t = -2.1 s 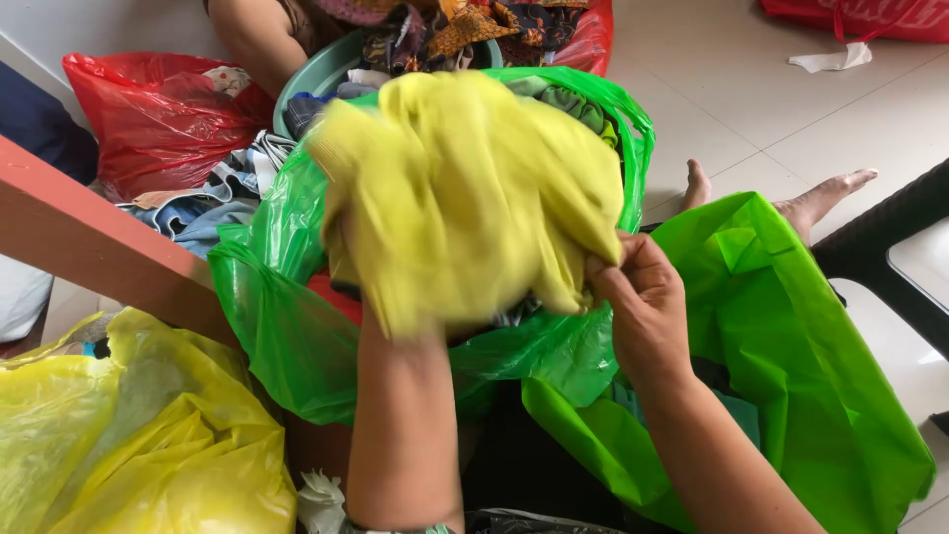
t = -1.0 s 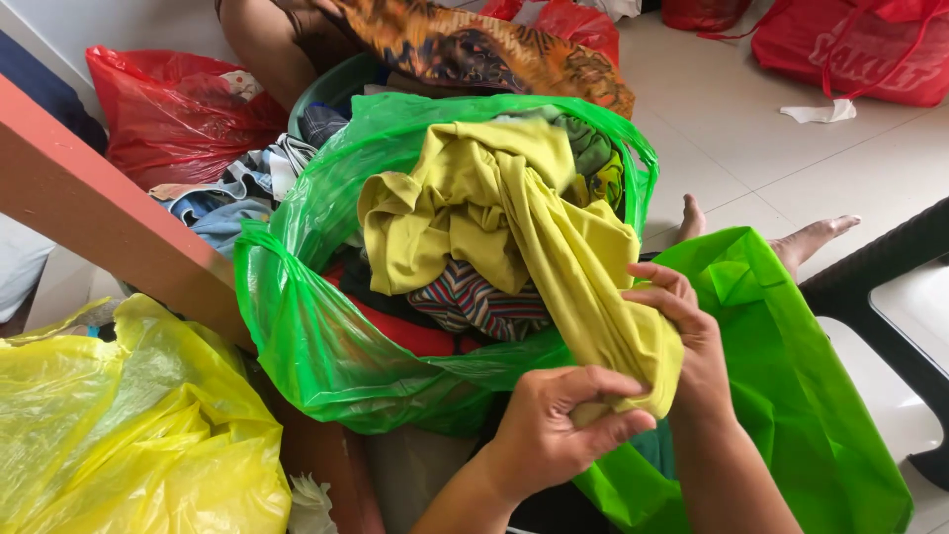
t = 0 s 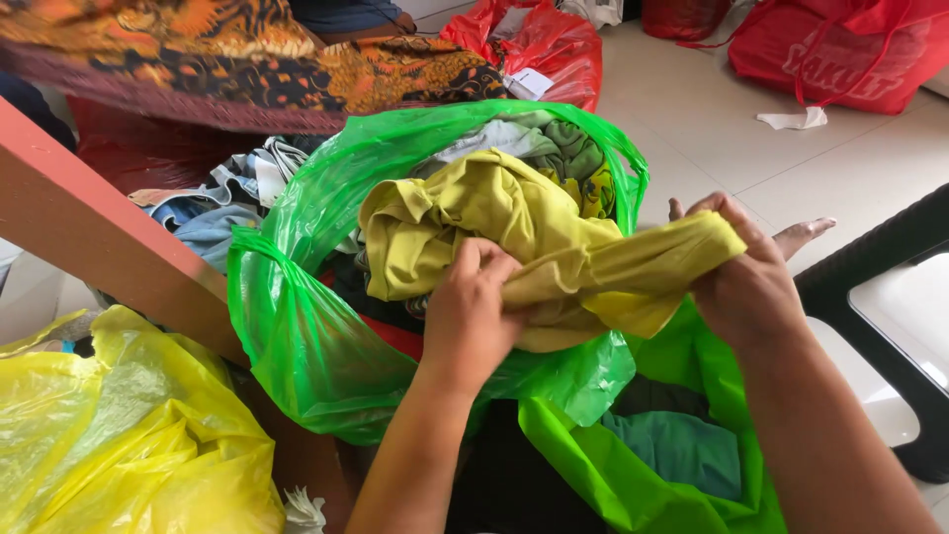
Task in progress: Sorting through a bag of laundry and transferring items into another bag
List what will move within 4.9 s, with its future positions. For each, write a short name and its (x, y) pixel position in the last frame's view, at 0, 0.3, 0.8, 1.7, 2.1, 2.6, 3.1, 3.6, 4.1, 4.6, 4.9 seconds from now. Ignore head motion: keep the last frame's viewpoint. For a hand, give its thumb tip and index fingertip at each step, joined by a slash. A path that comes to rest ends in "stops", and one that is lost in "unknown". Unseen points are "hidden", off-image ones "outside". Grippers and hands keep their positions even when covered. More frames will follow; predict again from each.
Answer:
yellow T-shirt: (534, 245) (529, 236) (551, 223) (589, 203) (577, 197) (578, 208) (598, 225) (610, 228) (592, 265) (597, 284) (591, 285)
left hand: (543, 311)/(521, 270) (462, 214)/(476, 183) (490, 190)/(496, 156) (509, 194)/(509, 172) (507, 164)/(488, 145) (547, 194)/(547, 164) (559, 176)/(550, 202) (606, 270)/(573, 260) (556, 265)/(564, 275) (661, 421)/(668, 389) (620, 370)/(637, 343)
right hand: (688, 237)/(679, 219) (637, 259)/(626, 221) (628, 215)/(620, 185) (661, 199)/(651, 144) (665, 190)/(650, 170) (618, 220)/(624, 171) (686, 184)/(643, 159) (704, 224)/(744, 180) (646, 276)/(641, 236) (752, 399)/(697, 311) (707, 367)/(664, 349)

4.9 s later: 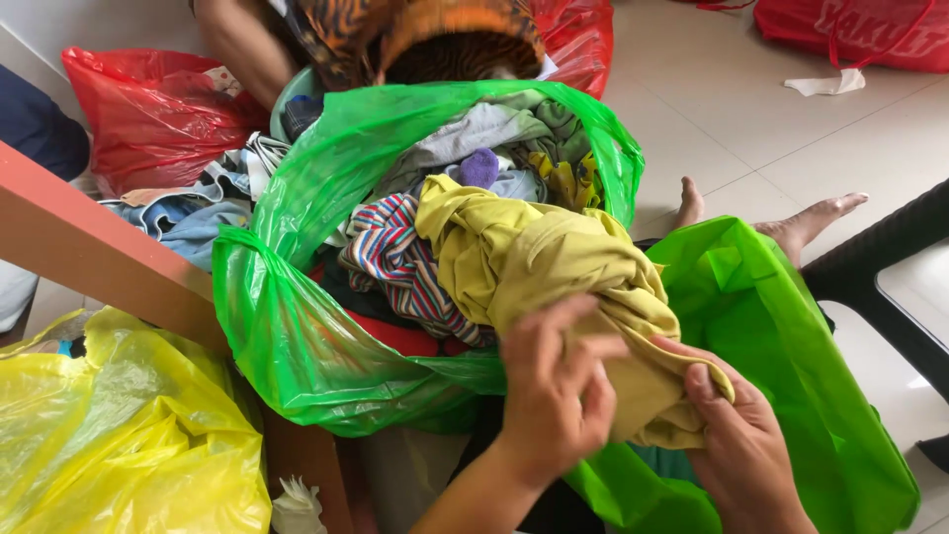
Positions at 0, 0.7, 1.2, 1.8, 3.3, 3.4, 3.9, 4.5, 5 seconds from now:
yellow T-shirt: (578, 282) (586, 276) (629, 325) (617, 340) (640, 376) (656, 381) (674, 346) (603, 356) (631, 368)
left hand: (602, 371)/(618, 345) (525, 286)/(540, 239) (547, 339)/(543, 271) (533, 342)/(531, 283) (607, 412)/(618, 346) (589, 405)/(602, 347) (664, 422)/(661, 396) (554, 351)/(556, 372) (583, 412)/(581, 405)
right hand: (697, 368)/(654, 347) (719, 340)/(729, 292) (749, 250)/(724, 229) (729, 286)/(700, 254) (767, 353)/(763, 344) (834, 347)/(829, 345) (807, 325)/(797, 323) (630, 349)/(653, 305) (725, 329)/(719, 325)

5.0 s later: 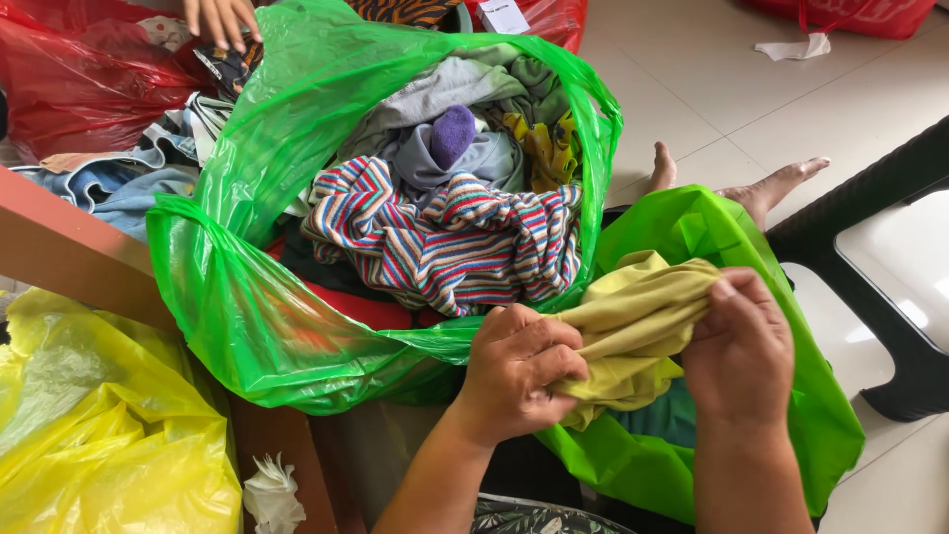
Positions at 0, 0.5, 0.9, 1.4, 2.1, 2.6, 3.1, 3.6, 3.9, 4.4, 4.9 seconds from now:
yellow T-shirt: (630, 334) (619, 333) (584, 342) (629, 346) (561, 315) (539, 296) (655, 312) (642, 309) (635, 303) (617, 316) (600, 289)
left hand: (582, 379)/(582, 373) (607, 342)/(583, 317) (538, 289)/(544, 297) (609, 340)/(588, 336) (471, 269)/(509, 249) (441, 244)/(474, 221) (483, 233)/(472, 220) (465, 223)/(478, 196) (448, 209)/(459, 183) (674, 270)/(687, 255) (598, 187)/(610, 187)
right hand: (723, 292)/(718, 288) (678, 308)/(671, 301) (606, 356)/(620, 300) (697, 310)/(687, 314) (659, 333)/(642, 347) (634, 352)/(621, 339) (875, 295)/(882, 295) (801, 307)/(824, 281) (789, 292)/(805, 287) (719, 302)/(735, 273) (623, 364)/(628, 326)

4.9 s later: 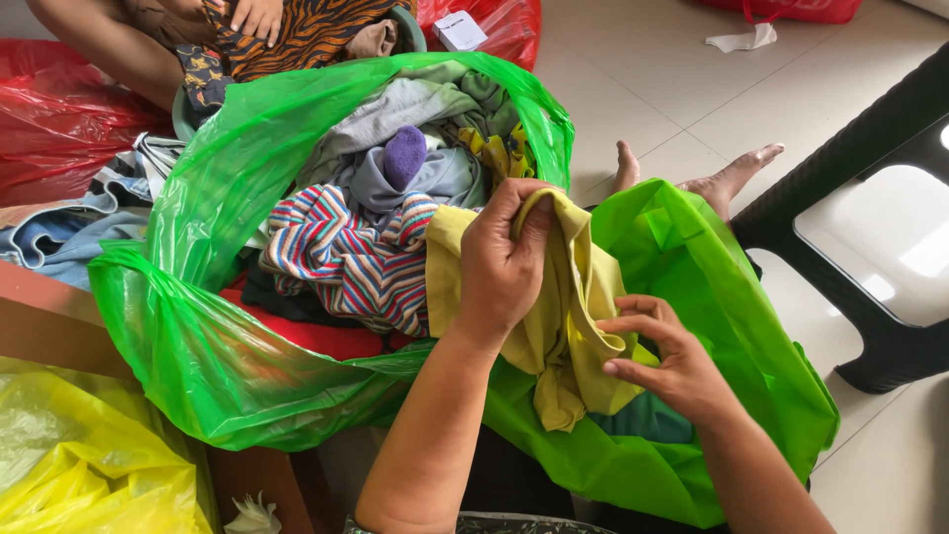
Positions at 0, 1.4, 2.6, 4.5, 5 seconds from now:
yellow T-shirt: (560, 304) (606, 330) (579, 328) (750, 303) (783, 278)
left hand: (549, 201)/(561, 200) (614, 303)/(610, 286) (623, 345)/(604, 323) (557, 225)/(564, 243) (648, 399)/(673, 351)
right hand: (600, 372)/(602, 333) (661, 325)/(643, 286) (647, 385)/(639, 333) unknown

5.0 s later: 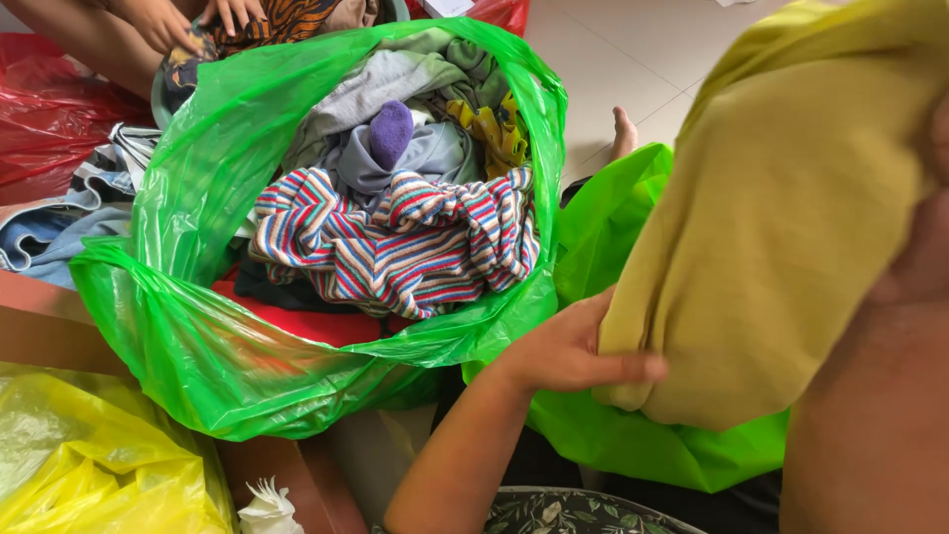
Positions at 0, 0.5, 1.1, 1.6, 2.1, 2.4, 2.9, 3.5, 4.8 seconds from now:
yellow T-shirt: (771, 237) (635, 281) (635, 312) (636, 325) (640, 337) (632, 342) (672, 320) (665, 330) (698, 336)
left hand: (638, 370)/(662, 320) (556, 296)/(584, 270) (541, 341)/(564, 308) (582, 372)/(596, 315) (585, 385)/(607, 333) (578, 358)/(593, 310) (603, 352)/(586, 272) (560, 317)/(598, 283) (629, 380)/(600, 287)
right hand: outside/(923, 54) (774, 259)/(731, 236) (752, 336)/(782, 313) (761, 379)/(705, 301) (664, 406)/(695, 294) (700, 364)/(707, 337) (751, 312)/(761, 284) (679, 380)/(687, 297) (788, 327)/(757, 307)

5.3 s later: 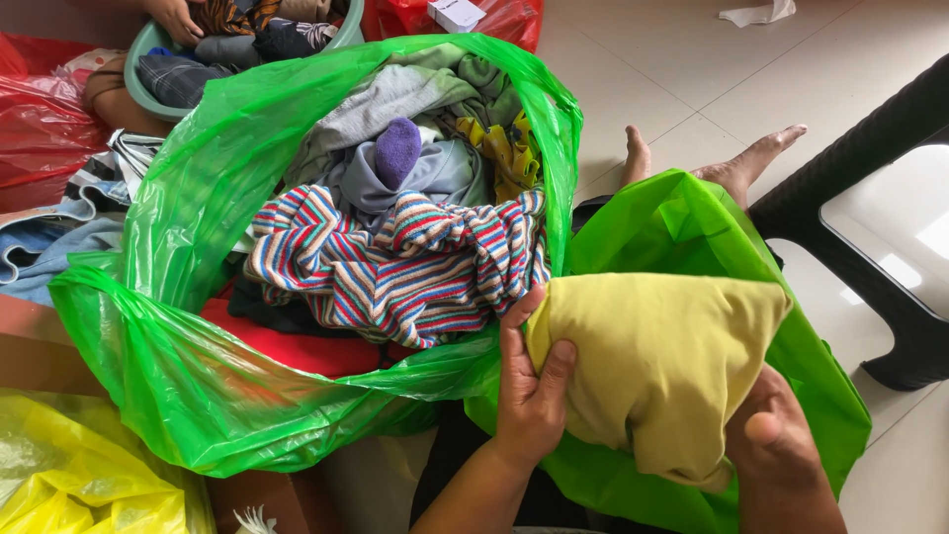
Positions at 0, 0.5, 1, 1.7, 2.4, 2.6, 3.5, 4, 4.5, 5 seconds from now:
yellow T-shirt: (660, 368) (655, 361) (690, 361) (660, 437) (622, 370) (630, 381) (627, 381) (642, 381) (637, 352) (622, 369)
left hand: (570, 349)/(542, 292) (557, 343)/(543, 296) (610, 385)/(573, 311) (612, 528)/(630, 364) (612, 391)/(586, 303) (624, 402)/(607, 321) (583, 349)/(606, 319) (609, 358)/(602, 344) (653, 400)/(611, 316) (614, 408)/(575, 321)
right hand: (758, 428)/(703, 357) (731, 397)/(716, 365) (783, 402)/(782, 363) (734, 478)/(716, 442) (676, 392)/(686, 321) (668, 399)/(673, 316) (691, 408)/(662, 326) (648, 425)/(676, 320) (663, 386)/(672, 303) (636, 465)/(632, 382)

